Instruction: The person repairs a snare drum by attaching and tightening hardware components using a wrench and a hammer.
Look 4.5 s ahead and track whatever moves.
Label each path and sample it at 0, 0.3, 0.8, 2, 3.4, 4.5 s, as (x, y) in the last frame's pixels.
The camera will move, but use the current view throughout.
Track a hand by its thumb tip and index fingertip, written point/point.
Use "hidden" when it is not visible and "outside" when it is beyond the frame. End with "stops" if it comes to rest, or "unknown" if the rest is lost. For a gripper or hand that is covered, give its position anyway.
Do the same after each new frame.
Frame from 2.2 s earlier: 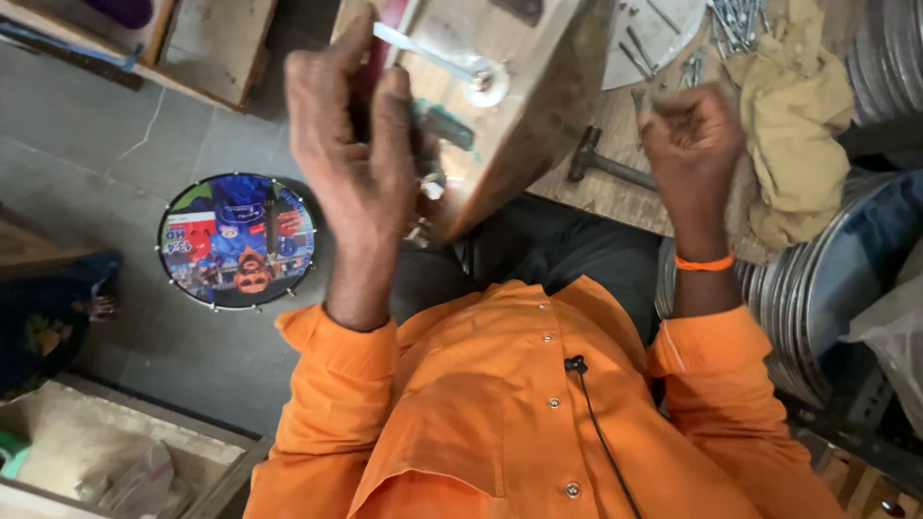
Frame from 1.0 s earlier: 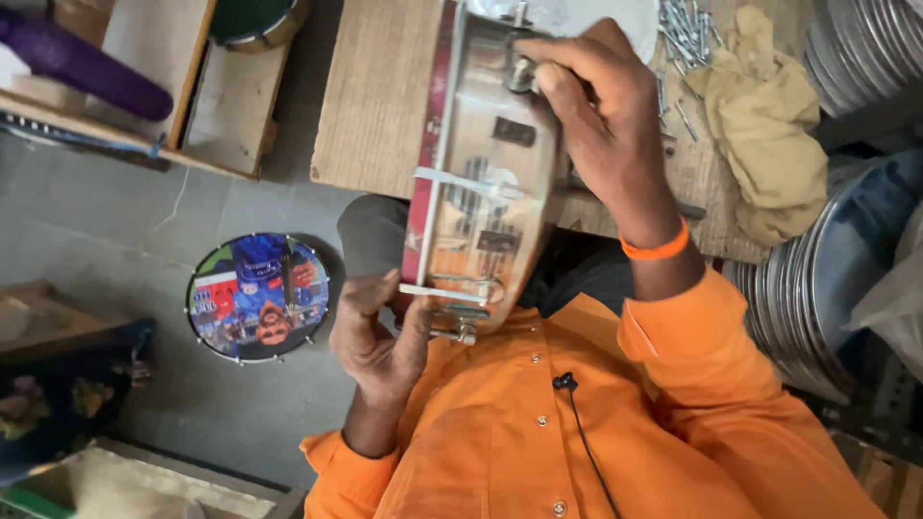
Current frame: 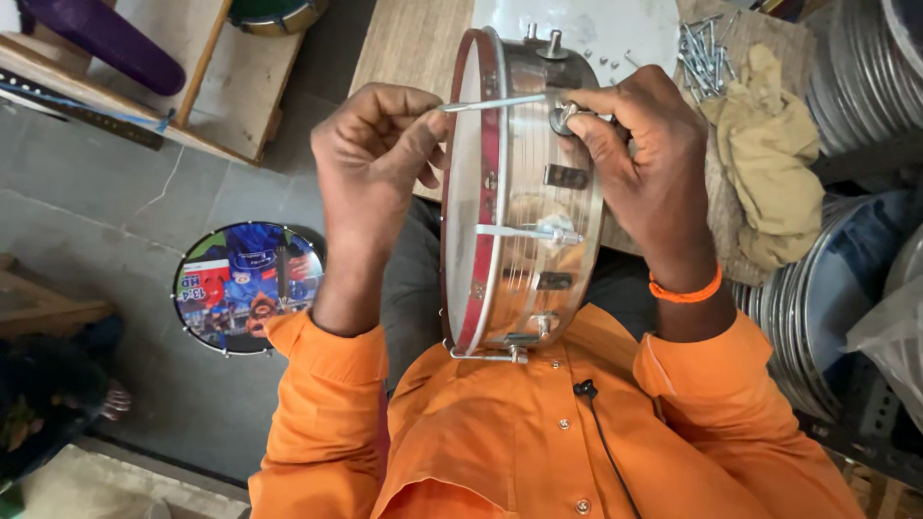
steel snare drum with red rim: (522, 195) (528, 185) (528, 182) (521, 188) (500, 114) (457, 122)
hooked metal tension rod: (493, 102) (512, 101) (521, 105) (501, 103) (490, 122) (437, 165)
small metal nut: hidden hidden hidden (636, 110) (597, 86) (525, 146)
left hand: (434, 114)/(431, 110) (462, 102)/(456, 103) (475, 103)/(472, 105) (481, 145)/(460, 94) (465, 176)/(442, 122) (424, 192)/(377, 146)
right hand: (568, 117)/(573, 99) (570, 124)/(575, 88) (566, 124)/(570, 90) (633, 116)/(634, 103) (595, 100)/(597, 77) (525, 156)/(537, 136)

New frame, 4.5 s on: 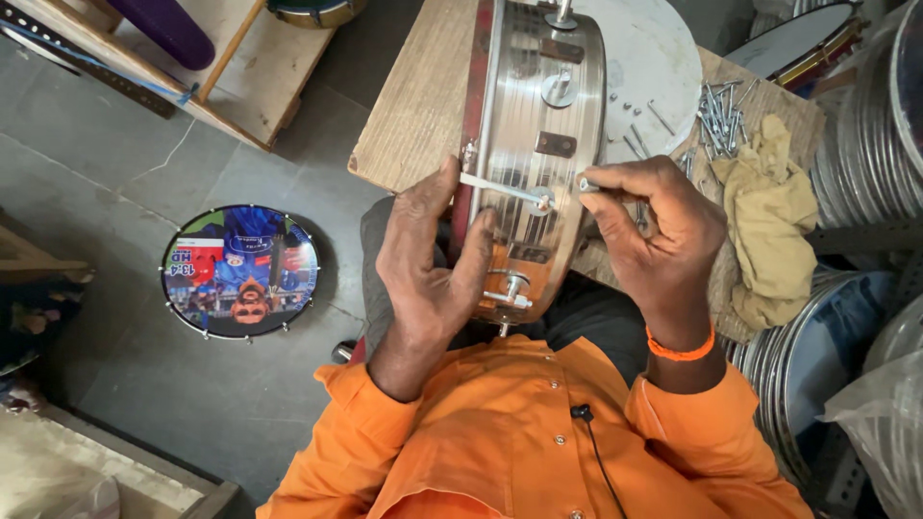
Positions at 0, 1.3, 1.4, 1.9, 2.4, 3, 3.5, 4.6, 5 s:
steel snare drum with red rim: (531, 151) (536, 157) (537, 156) (536, 157) (526, 155) (538, 160) (533, 159) (548, 164) (551, 165)
hooked metal tension rod: (502, 189) (508, 190) (509, 190) (505, 188) (495, 181) (508, 189) (503, 185) (520, 206) (521, 206)
small metal nut: (586, 183) (565, 199) (566, 203) (561, 199) (554, 193) (563, 204) (559, 198) (571, 222) (570, 222)
left hand: (482, 212)/(449, 162) (487, 208)/(457, 168) (488, 209)/(460, 170) (483, 207)/(453, 164) (476, 202)/(447, 161) (486, 213)/(459, 167) (482, 207)/(453, 161) (497, 227)/(471, 182) (496, 227)/(473, 182)
right hand: (583, 192)/(600, 176) (552, 217)/(562, 178) (554, 214)/(569, 191) (576, 211)/(572, 189) (601, 212)/(582, 180) (570, 216)/(572, 189) (561, 222)/(585, 188) (559, 236)/(583, 205) (551, 233)/(577, 210)

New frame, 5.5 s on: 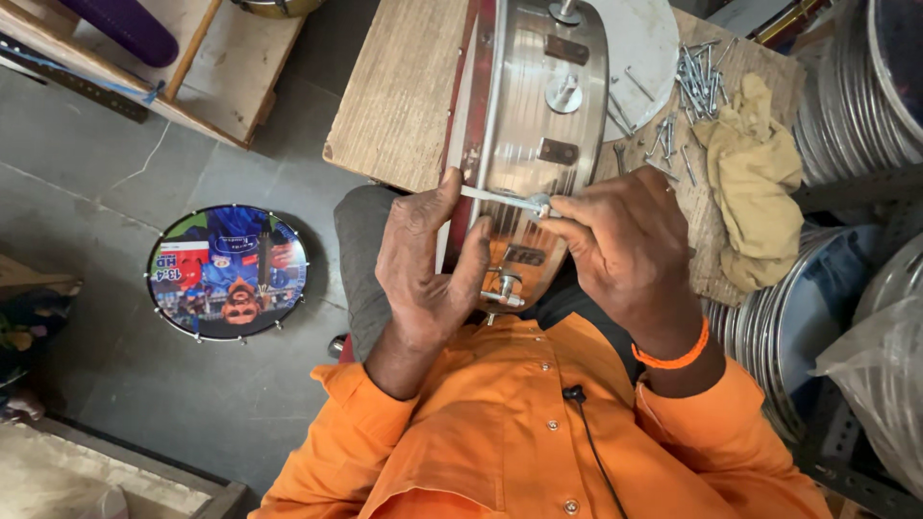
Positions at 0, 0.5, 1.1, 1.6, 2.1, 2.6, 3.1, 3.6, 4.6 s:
steel snare drum with red rim: (526, 148) (524, 151) (536, 154) (545, 94) (501, 106) (510, 106) (512, 129) (533, 138) (535, 147)
hooked metal tension rod: (499, 198) (500, 202) (524, 235) (566, 211) (540, 264) (559, 251) (506, 256) (507, 276) (507, 276)
hooked metal tension rod: hidden (661, 175) (661, 175) (661, 175) (661, 175) (648, 173) (694, 124) (474, 185) (508, 244)
left hand: (481, 221)/(450, 177) (467, 219)/(438, 177) (493, 129)/(470, 96) (474, 106)/(471, 73) (452, 190)/(399, 138) (475, 188)/(421, 134) (427, 164)/(405, 120) (437, 199)/(446, 181) (483, 216)/(492, 195)
right hand: (540, 222)/(563, 203) (547, 215)/(551, 198) (530, 253)/(541, 233) (536, 230)/(545, 210) (704, 196)/(709, 180) (660, 184)/(665, 180) (693, 140)/(703, 143) (495, 184)/(520, 167) (516, 192)/(523, 176)

